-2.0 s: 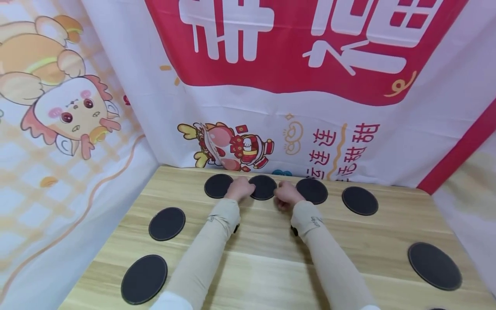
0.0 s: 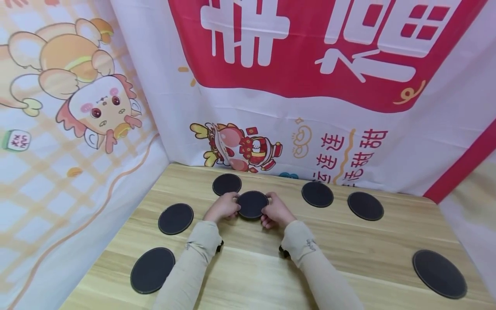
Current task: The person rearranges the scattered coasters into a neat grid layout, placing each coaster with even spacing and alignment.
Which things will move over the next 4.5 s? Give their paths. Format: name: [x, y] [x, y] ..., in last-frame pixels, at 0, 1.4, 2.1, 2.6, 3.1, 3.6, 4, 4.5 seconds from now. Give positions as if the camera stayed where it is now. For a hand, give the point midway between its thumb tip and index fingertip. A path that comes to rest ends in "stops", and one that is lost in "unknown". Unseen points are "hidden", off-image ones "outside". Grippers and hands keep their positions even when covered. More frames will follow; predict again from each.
round black coaster: [317, 195] [317, 195] [318, 194] [316, 191] [309, 190] [295, 197] [290, 207] [286, 212]
left hand: [237, 202] [278, 186] [302, 184] [300, 183] [291, 183] [279, 192] [273, 204] [271, 208]
right hand: [260, 202] [302, 191] [327, 199] [325, 195] [319, 191] [305, 195] [298, 205] [296, 209]

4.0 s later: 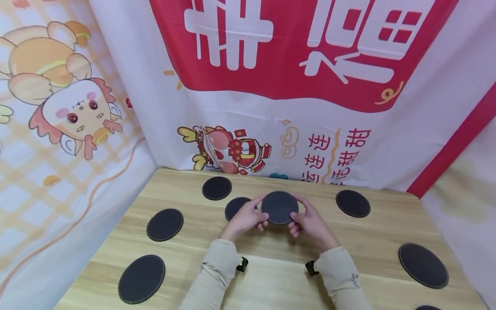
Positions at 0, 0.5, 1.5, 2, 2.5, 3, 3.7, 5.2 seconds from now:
round black coaster: [353, 203] [353, 203] [353, 203] [353, 203] [353, 203] [351, 204] [345, 195] [311, 213]
left hand: [263, 206] [261, 210] [254, 212] [291, 202] [332, 193] [335, 191] [327, 190] [296, 209]
right hand: [288, 205] [286, 209] [283, 212] [312, 201] [367, 209] [361, 206] [353, 191] [320, 210]

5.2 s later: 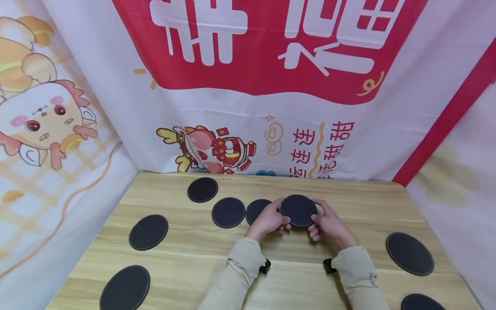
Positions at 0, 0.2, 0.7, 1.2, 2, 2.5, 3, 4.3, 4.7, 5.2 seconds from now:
round black coaster: [410, 253] [410, 253] [410, 253] [410, 253] [410, 253] [409, 253] [392, 244] [337, 210] [337, 217] [333, 218]
left hand: [284, 207] [283, 207] [272, 207] [281, 207] [377, 234] [382, 237] [370, 230] [321, 209] [312, 213] [309, 215]
right hand: [308, 207] [308, 207] [310, 211] [316, 206] [422, 253] unknown

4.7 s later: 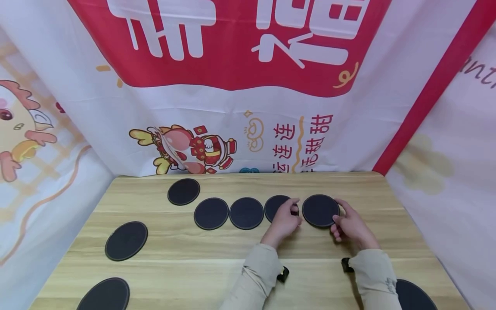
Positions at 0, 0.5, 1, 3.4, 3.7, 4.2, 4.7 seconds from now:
round black coaster: [321, 211] [317, 213] [317, 212] [309, 213] stops
round black coaster: [413, 298] [413, 298] [413, 298] [378, 277] [349, 257] [321, 253] [320, 256]
left hand: [296, 209] [293, 211] [293, 212] [355, 266] [331, 255] [300, 247] [299, 253]
right hand: [331, 207] [328, 213] [326, 213] [393, 275] [363, 254] [333, 248] [329, 251]

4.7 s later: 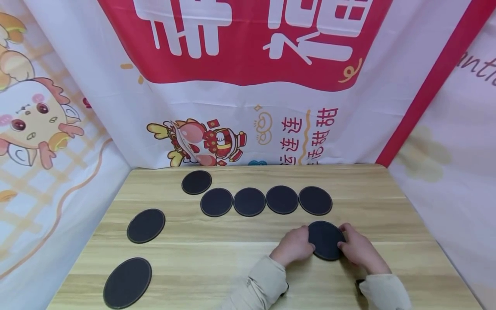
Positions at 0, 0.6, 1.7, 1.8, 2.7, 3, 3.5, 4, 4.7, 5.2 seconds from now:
round black coaster: [197, 182] [197, 182] [197, 182] [195, 183] [194, 178] [194, 169] [206, 168] [226, 175] [259, 202] [277, 226]
left hand: [306, 238] [290, 218] [185, 172] [181, 175] [180, 177] [174, 170] [187, 164] [207, 173] [240, 198] [258, 220]
right hand: [335, 236] [320, 221] [212, 174] [208, 176] [202, 177] [203, 169] [215, 166] [236, 169] [270, 193] [286, 219]

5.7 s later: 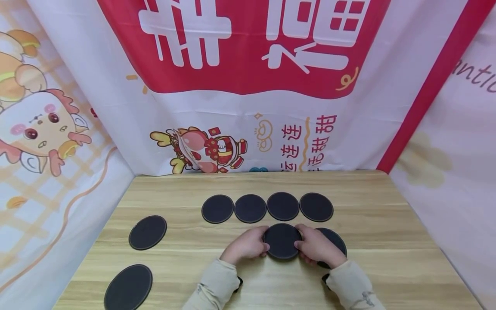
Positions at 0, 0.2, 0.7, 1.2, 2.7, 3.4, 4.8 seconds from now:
round black coaster: [128, 288] [128, 288] [128, 288] [128, 288] [134, 284] [166, 265] [240, 242]
left hand: [266, 236] [265, 235] [272, 237] [273, 240] [125, 274] [152, 259] [224, 240]
right hand: [290, 235] [295, 233] [312, 235] [310, 235] [159, 276] [177, 262] [250, 238]

